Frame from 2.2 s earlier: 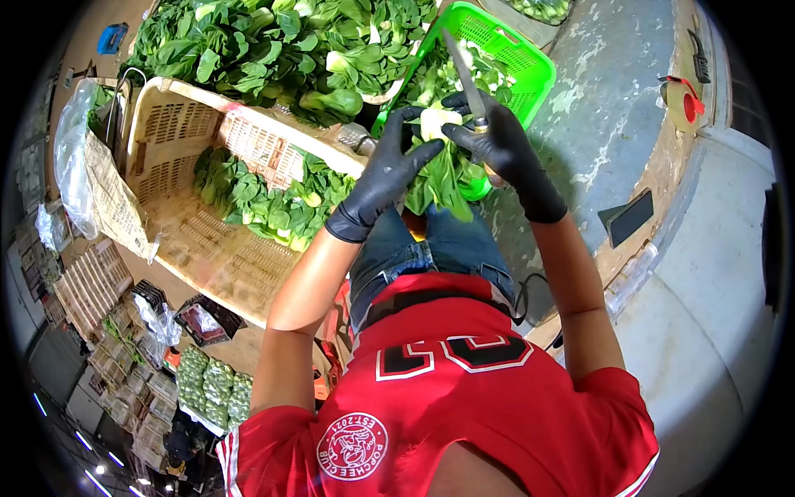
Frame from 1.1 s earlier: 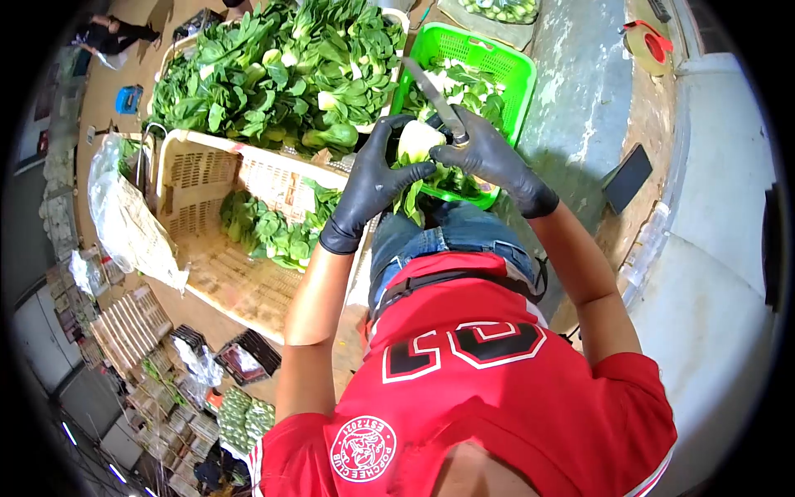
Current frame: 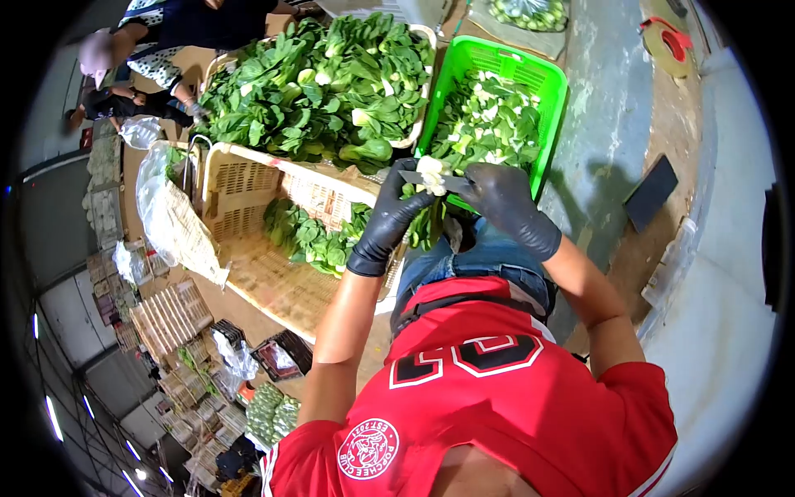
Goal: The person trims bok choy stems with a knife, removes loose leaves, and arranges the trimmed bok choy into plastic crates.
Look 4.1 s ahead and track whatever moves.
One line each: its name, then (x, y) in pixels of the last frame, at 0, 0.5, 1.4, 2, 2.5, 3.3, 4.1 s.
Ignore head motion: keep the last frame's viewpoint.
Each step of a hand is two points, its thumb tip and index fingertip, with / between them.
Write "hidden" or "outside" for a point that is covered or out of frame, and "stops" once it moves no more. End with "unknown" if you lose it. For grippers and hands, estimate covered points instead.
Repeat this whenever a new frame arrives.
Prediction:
knife with wooden handle: (447, 183) (497, 147) (459, 148) (479, 163) (481, 189) (471, 172) (510, 140)
bok choy head: (427, 194) (426, 176) (225, 140) hidden hidden hidden hidden
bok choy head: hidden hidden hidden (341, 203) (349, 203) (408, 204) (520, 204)
left hand: (438, 193)/(427, 168) (435, 186)/(412, 152) (208, 154)/(224, 138) (348, 203)/(345, 194) (354, 202)/(345, 194) (424, 211)/(406, 185) (457, 164)/(474, 166)
right hand: (456, 189)/(476, 186) (486, 173)/(486, 159) (448, 163)/(448, 167) (472, 179)/(476, 166) (476, 199)/(477, 201) (454, 197)/(456, 174) (510, 170)/(489, 156)

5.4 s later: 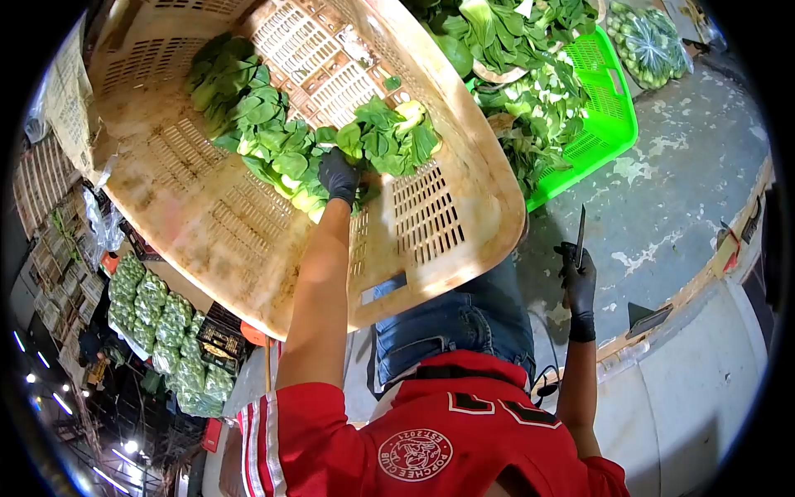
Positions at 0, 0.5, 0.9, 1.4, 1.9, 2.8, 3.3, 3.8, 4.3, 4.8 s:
knife with wooden handle: (579, 248) (584, 343) (654, 275) (650, 288) (601, 267) (616, 311) (675, 286) (681, 286) (637, 215) (645, 255)
bok choy head: (348, 174) (486, 298) (567, 311) hidden hidden hidden hidden hidden hidden hidden
bok choy head: hidden hidden hidden (410, 185) (393, 131) (606, 329) (602, 350) (624, 289) (573, 265) (594, 249)
left hand: (364, 161)/(341, 154) (476, 331)/(475, 289) (608, 289)/(602, 247) (260, 19)/(261, 13) (404, 130)/(396, 107) (604, 366)/(639, 327) (638, 362)/(642, 306) (623, 248)/(620, 220) (602, 256)/(607, 238) (589, 237)/(584, 209)
right hand: (567, 253)/(564, 247) (551, 347)/(578, 317) (625, 294)/(621, 282) (637, 292)/(617, 286) (587, 270)/(576, 270) (616, 317)/(621, 312) (646, 310)/(654, 281) (666, 304)/(660, 278) (624, 244)/(596, 221) (611, 283)/(627, 265)

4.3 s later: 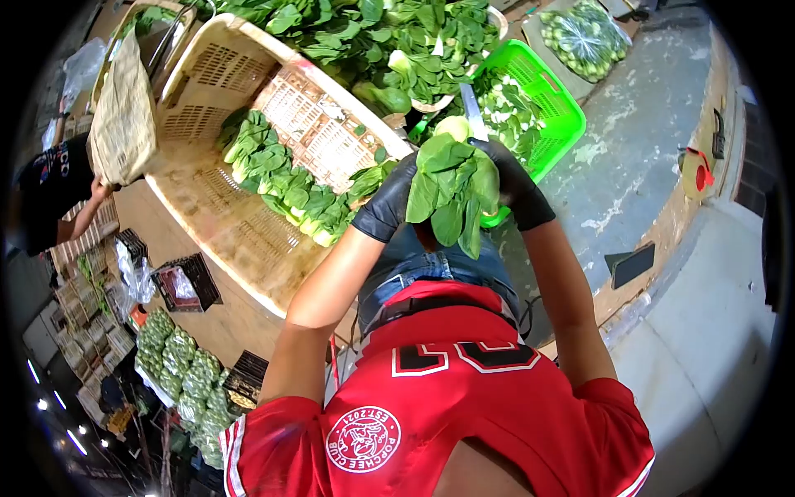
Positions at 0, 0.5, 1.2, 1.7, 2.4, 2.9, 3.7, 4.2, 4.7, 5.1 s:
knife with wooden handle: (476, 123) (484, 138) (538, 181) (537, 201) (492, 207) (592, 207) (589, 189) (596, 172) (524, 151) (400, 152)
bok choy head: (452, 176) (439, 148) outside hidden hidden hidden hidden hidden hidden hidden
bok choy head: (370, 181) (370, 181) (370, 181) (386, 167) (478, 178) (555, 216) (554, 230) (528, 222) (409, 167) (342, 193)
left hand: (438, 145)/(457, 144) (415, 134)/(418, 128) (244, 22)/(239, 17) (395, 176)/(387, 165) (471, 210)/(457, 155) (546, 231)/(542, 182) (559, 197)/(550, 188) (514, 176)/(522, 178) (381, 132)/(396, 124) (328, 158)/(341, 135)
right hand: (469, 141)/(453, 142) (463, 163)/(476, 151) (514, 198)/(515, 194) (526, 209)/(524, 205) (504, 210)/(518, 204) (573, 228)/(579, 204) (565, 212)/(573, 193) (579, 186)/(579, 184) (497, 168)/(502, 164) (399, 169)/(403, 151)

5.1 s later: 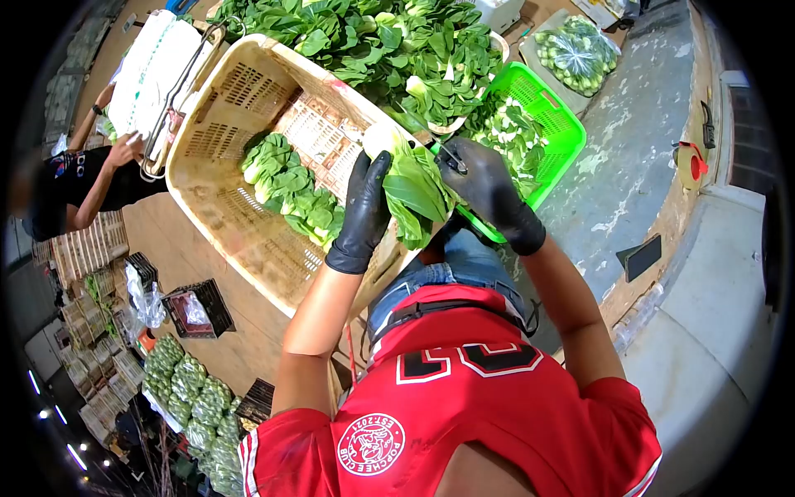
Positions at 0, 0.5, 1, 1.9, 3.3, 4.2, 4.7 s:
knife with wooden handle: (445, 153) (448, 145) (440, 136) (521, 208) (397, 178) (568, 222) (609, 197)
bok choy head: hidden hidden hidden (291, 220) (299, 157) (545, 222) (580, 216)
left hand: (384, 157)/(390, 141) (390, 168)/(385, 146) (387, 169)/(386, 145) (276, 217)/(274, 214) (292, 189)/(277, 146) (546, 236)/(549, 191) (579, 204)/(571, 184)
right hand: (444, 168)/(447, 152) (434, 175)/(442, 161) (427, 173)/(437, 162) (509, 220)/(508, 225) (399, 198)/(388, 171) (575, 225)/(582, 224) (586, 217)/(596, 185)

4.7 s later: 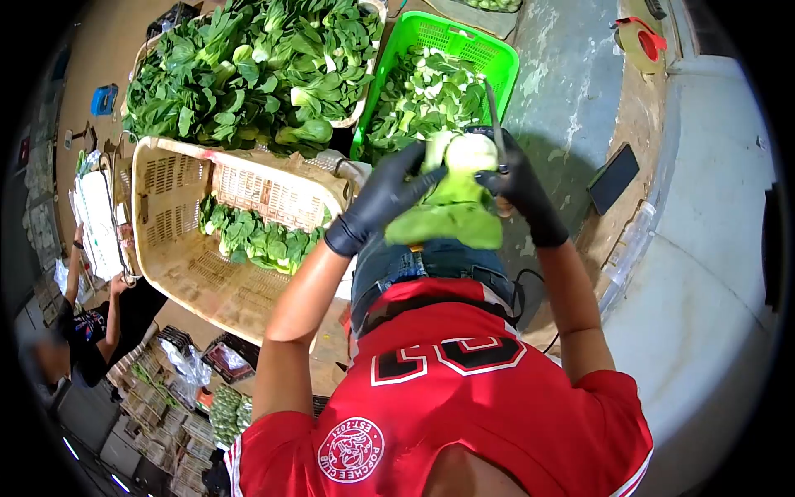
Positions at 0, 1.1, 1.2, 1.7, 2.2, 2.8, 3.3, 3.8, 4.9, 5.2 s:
knife with wooden handle: (498, 139) (239, 131) (275, 129) (210, 238) (338, 212) (401, 144) (266, 201) (140, 64) (225, 242) (234, 254)
bok choy head: hidden (231, 248) (237, 244) (202, 249) (304, 210) (382, 206) (279, 236) (132, 90) hidden hidden
bok choy head: hidden hidden hidden hidden hidden hidden (216, 237) (216, 237) (232, 252) (229, 272)
left hand: (443, 174)/(436, 147) (225, 247)/(216, 243) (230, 245)/(223, 238) (213, 255)/(188, 233) (316, 225)/(292, 194) (385, 218)/(369, 184) (279, 240)/(265, 208) (217, 231)/(201, 216) (229, 270)/(220, 263) (227, 284)/(205, 268)
right hand: (469, 180)/(476, 131) (235, 137)/(244, 134) (273, 135)/(280, 134) (222, 252)/(201, 227) (348, 213)/(357, 199) (381, 207)/(391, 165) (271, 234)/(273, 204) (134, 65)/(144, 67) (233, 249)/(221, 239) (248, 273)/(227, 250)

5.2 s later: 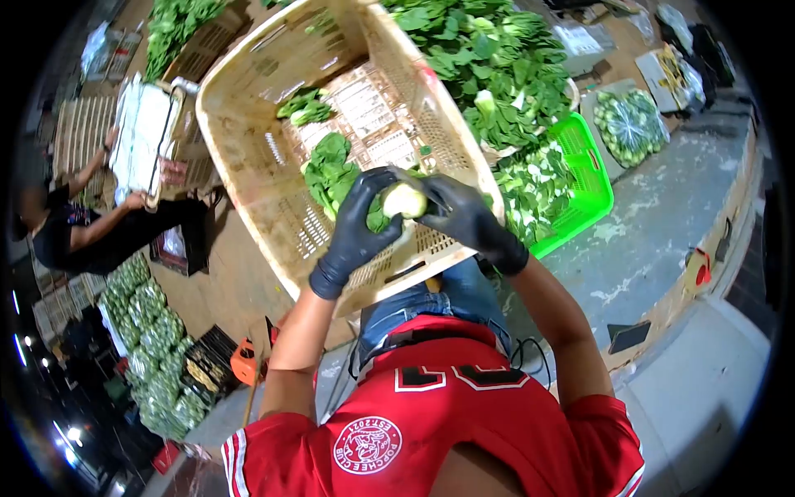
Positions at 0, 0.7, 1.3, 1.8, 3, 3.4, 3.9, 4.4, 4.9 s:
knife with wooden handle: (425, 193) (604, 245) (619, 261) (543, 230) (555, 228) (562, 285) (600, 278) (555, 67) (467, 61)
bok choy head: (399, 203) (554, 264) (567, 222) hidden hidden hidden hidden hidden hidden
bok choy head: (312, 114) (312, 114) (312, 114) (312, 114) (463, 225) (503, 255) (543, 279) (536, 102) hidden
left hand: (397, 215)/(392, 178) (557, 216)/(557, 216) (516, 204)/(515, 195) (278, 125)/(276, 118) (530, 267)/(526, 221) (560, 296)/(563, 265) (580, 289)/(583, 262) (474, 187)/(469, 158) (306, 166)/(304, 164)
right hand: (421, 222)/(421, 183) (584, 265)/(602, 228) (613, 252)/(613, 248) (533, 226)/(532, 228) (522, 257)/(529, 234) (576, 288)/(580, 286) (579, 293)/(591, 269) (552, 63)/(539, 61) (458, 65)/(457, 72)

